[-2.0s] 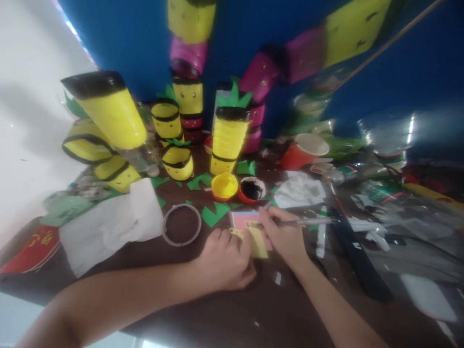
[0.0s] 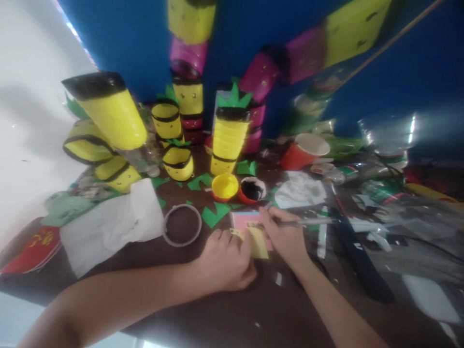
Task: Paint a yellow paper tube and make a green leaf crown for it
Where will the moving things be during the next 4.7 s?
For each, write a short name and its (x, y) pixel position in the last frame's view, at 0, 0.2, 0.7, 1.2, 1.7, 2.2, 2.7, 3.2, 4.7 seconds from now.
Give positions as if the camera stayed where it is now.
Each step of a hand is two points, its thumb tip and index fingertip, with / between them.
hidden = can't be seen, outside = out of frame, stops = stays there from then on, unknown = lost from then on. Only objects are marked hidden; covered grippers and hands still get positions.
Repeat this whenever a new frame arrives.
thin paintbrush: (302, 221) (302, 221) (312, 225) (304, 227) (302, 226) (302, 226) (302, 227) (302, 226) (320, 230)
right hand: (259, 208)/(271, 230) (259, 208)/(270, 230) (269, 205)/(276, 228) (260, 211)/(272, 231) (259, 212)/(271, 230) (259, 212)/(269, 229) (258, 211)/(268, 228) (260, 212)/(271, 230) (290, 203)/(286, 217)

